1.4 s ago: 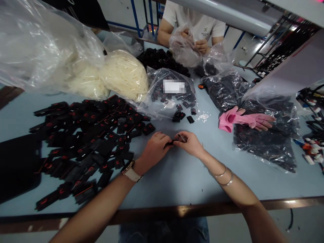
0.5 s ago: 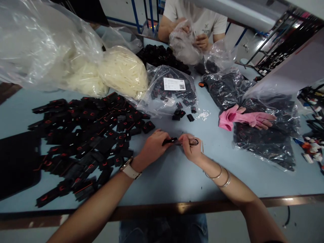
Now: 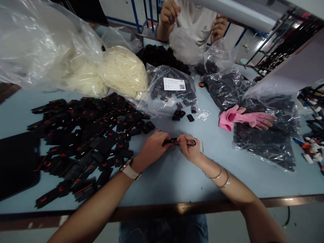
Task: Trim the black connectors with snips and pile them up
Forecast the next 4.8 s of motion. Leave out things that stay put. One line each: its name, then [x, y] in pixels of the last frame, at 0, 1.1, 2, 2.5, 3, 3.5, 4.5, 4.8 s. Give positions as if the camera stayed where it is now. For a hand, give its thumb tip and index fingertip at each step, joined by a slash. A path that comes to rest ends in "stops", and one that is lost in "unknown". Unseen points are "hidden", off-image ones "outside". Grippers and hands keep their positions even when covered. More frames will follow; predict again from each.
metal thread snips: [185, 142] [186, 142] [184, 141] [193, 137] [206, 123] [199, 122] [201, 122] [198, 121]
black connector: [170, 141] [170, 141] [169, 141] [170, 141] [163, 131] [147, 120] hidden hidden
black connector: [190, 117] [190, 117] [190, 117] [190, 117] [190, 117] [190, 118] [170, 137] [170, 137]
left hand: [171, 143]/[168, 144] [172, 142]/[169, 144] [171, 142]/[168, 144] [171, 142]/[171, 140] [164, 134]/[169, 129] [150, 129]/[153, 123] [167, 139]/[172, 135] [167, 140]/[172, 136]
right hand: [182, 137]/[176, 142] [183, 136]/[177, 140] [180, 137]/[176, 142] [191, 129]/[183, 137] [206, 118]/[197, 122] [192, 129]/[186, 122] [201, 123]/[196, 119] [200, 122]/[195, 119]

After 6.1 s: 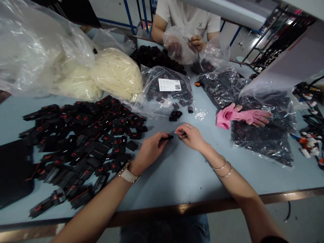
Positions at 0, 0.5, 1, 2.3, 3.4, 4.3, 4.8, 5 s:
metal thread snips: [183, 134] [174, 144] [177, 144] [180, 137] [182, 134] [184, 138] [182, 138] [181, 139]
right hand: [183, 135]/[175, 134] [175, 140]/[171, 141] [175, 138]/[171, 138] [172, 136]/[169, 137] [171, 137]/[172, 133] [183, 127]/[179, 136] [179, 130]/[175, 139] [177, 132]/[174, 140]

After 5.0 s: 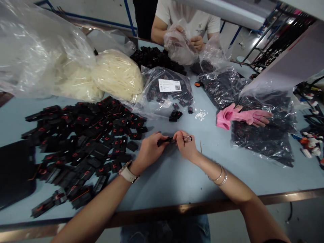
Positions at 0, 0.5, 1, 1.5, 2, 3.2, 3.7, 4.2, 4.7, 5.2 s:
metal thread snips: [181, 140] [184, 138] [184, 140] [184, 140] [184, 137] [190, 137] [197, 124] [185, 114] [184, 135] [210, 117]
black connector: [165, 141] [165, 140] [165, 140] [165, 140] [164, 141] [169, 147] hidden hidden hidden hidden
black connector: hidden hidden hidden hidden hidden hidden [174, 119] [174, 120] [176, 133] [172, 143]
left hand: [166, 142]/[167, 141] [167, 142]/[167, 140] [166, 142]/[167, 140] [167, 142]/[168, 140] [166, 142]/[167, 140] [173, 148]/[174, 144] [149, 130]/[151, 128] [158, 133]/[159, 130] [170, 143]/[170, 134] [169, 146]/[170, 143]
right hand: [177, 132]/[174, 140] [184, 129]/[180, 136] [180, 131]/[177, 139] [181, 131]/[178, 139] [183, 128]/[179, 138] [191, 123]/[187, 137] [191, 117]/[187, 123] [172, 124]/[172, 115] [174, 137]/[175, 132] [202, 116]/[202, 119]

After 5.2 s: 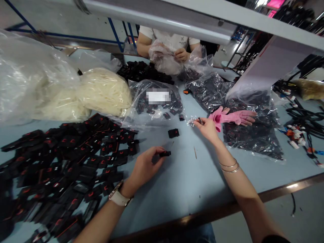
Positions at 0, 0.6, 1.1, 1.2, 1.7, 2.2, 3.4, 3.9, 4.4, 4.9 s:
metal thread snips: [200, 122] [198, 124] [200, 124] [200, 124] [196, 126] [184, 135] [174, 147] [174, 145] [176, 140] [179, 147]
right hand: [193, 122]/[194, 125] [195, 125]/[195, 125] [195, 127]/[195, 126] [195, 128]/[196, 127] [194, 127]/[193, 128] [176, 139]/[176, 141] [166, 150]/[165, 152] [166, 151]/[167, 151] [167, 146]/[168, 144] [178, 138]/[175, 149]

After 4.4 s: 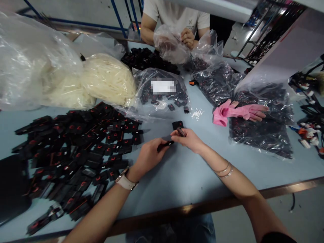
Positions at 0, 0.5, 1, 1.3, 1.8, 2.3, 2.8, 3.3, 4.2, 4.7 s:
metal thread snips: [181, 132] [183, 139] [183, 139] [182, 140] [180, 142] [181, 142] [184, 142] [183, 141] [191, 134] [201, 121]
left hand: [167, 146]/[166, 146] [166, 146]/[166, 146] [167, 145]/[166, 146] [166, 146]/[166, 146] [166, 146]/[166, 146] [166, 146]/[166, 146] [167, 145]/[166, 145] [166, 146]/[166, 146] [165, 147]/[164, 143] [152, 137]/[154, 137]
right hand: [171, 137]/[172, 136] [183, 129]/[179, 141] [180, 132]/[179, 141] [179, 132]/[177, 140] [174, 139]/[174, 144] [176, 138]/[175, 143] [181, 135]/[178, 142] [179, 134]/[177, 142] [188, 125]/[187, 133] [196, 117]/[194, 113]

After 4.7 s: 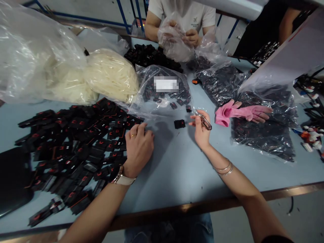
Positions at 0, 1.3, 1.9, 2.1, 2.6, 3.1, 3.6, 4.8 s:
metal thread snips: [204, 120] [201, 121] [226, 110] [215, 111] [216, 116] [205, 117] [206, 118] [184, 137]
black connector: [182, 124] [170, 141] stops
left hand: [153, 135]/[155, 135] [168, 143]/[169, 141] stops
right hand: [198, 116]/[197, 112] [193, 119]/[200, 121] [225, 101]/[221, 106] [221, 102]/[214, 109] [216, 108]/[212, 113] [200, 117]/[202, 121] [200, 119]/[200, 119] [179, 139]/[176, 139]

